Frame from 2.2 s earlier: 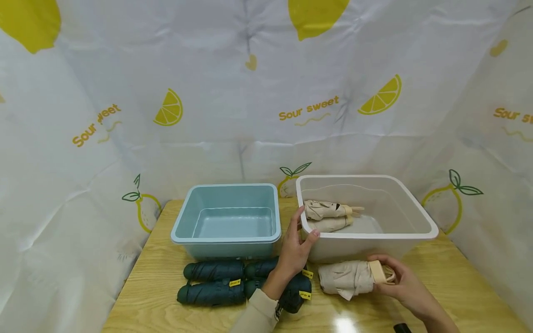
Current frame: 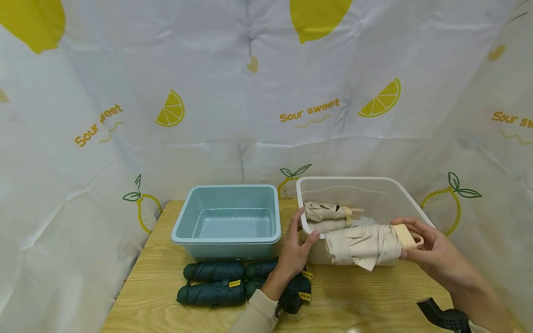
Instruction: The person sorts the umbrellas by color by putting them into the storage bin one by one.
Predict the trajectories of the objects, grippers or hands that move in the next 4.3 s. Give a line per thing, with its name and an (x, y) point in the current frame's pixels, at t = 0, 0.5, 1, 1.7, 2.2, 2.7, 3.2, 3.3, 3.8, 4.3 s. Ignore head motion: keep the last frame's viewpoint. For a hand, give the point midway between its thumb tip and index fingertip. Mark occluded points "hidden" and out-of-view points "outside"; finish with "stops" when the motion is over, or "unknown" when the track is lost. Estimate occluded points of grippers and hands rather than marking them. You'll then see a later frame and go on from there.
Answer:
beige folded umbrella: (368, 244) (363, 220) (357, 203) (340, 190) (329, 192) (325, 192) (325, 195) (325, 196) (326, 199) (326, 202)
right hand: (403, 238) (398, 217) (388, 199) (365, 186) (351, 184) (346, 184) (346, 188) (346, 189) (347, 194) (350, 201)

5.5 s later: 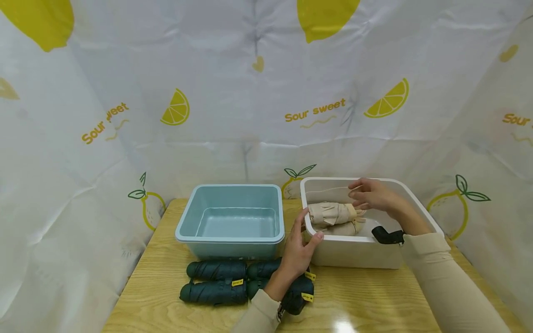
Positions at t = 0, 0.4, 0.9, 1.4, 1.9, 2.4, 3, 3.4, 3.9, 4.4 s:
left hand: (321, 220) (317, 221) (299, 244) (220, 214) (193, 214) (194, 217) (195, 222) stops
right hand: (355, 192) (353, 205) (344, 244) (319, 277) (308, 287) (307, 290) (304, 295) (305, 296) (304, 286) (308, 285)

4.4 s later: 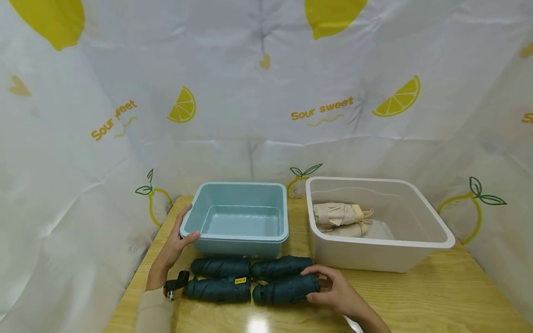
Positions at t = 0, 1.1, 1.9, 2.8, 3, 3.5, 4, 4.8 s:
dark green folded umbrella: (286, 290) (290, 278) (288, 267) (286, 256) (284, 255) (275, 243) (263, 224) (248, 203)
right hand: (311, 286) (319, 279) (322, 269) (320, 259) (317, 257) (310, 246) (299, 225) (280, 200)

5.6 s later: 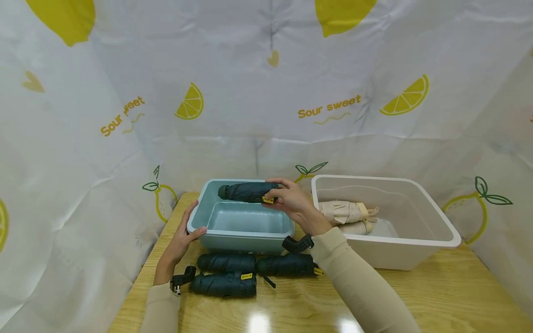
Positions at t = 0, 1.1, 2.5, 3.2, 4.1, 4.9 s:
dark green folded umbrella: (249, 192) (243, 195) (244, 208) (242, 214) stops
right hand: (272, 188) (256, 190) (262, 200) (265, 200) (293, 232) (307, 267)

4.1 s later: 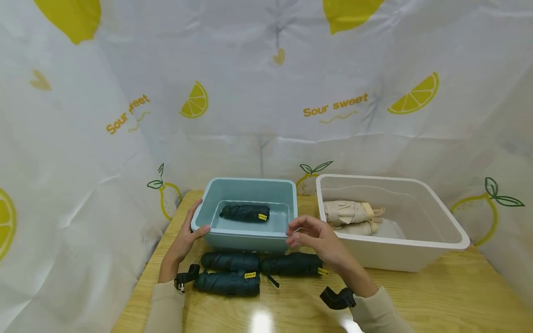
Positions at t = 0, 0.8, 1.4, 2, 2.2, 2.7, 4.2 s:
right hand: (297, 233) (311, 267) (313, 268) (313, 271) (312, 271) (313, 267) (317, 265)

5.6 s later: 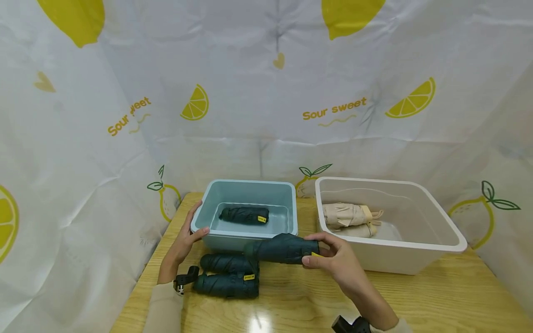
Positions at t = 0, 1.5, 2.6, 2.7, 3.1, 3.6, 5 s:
dark green folded umbrella: (282, 249) (267, 211) (254, 199) (254, 199) (249, 198) (243, 201) (237, 209)
right hand: (309, 250) (297, 210) (279, 195) (278, 194) (270, 193) (261, 194) (247, 202)

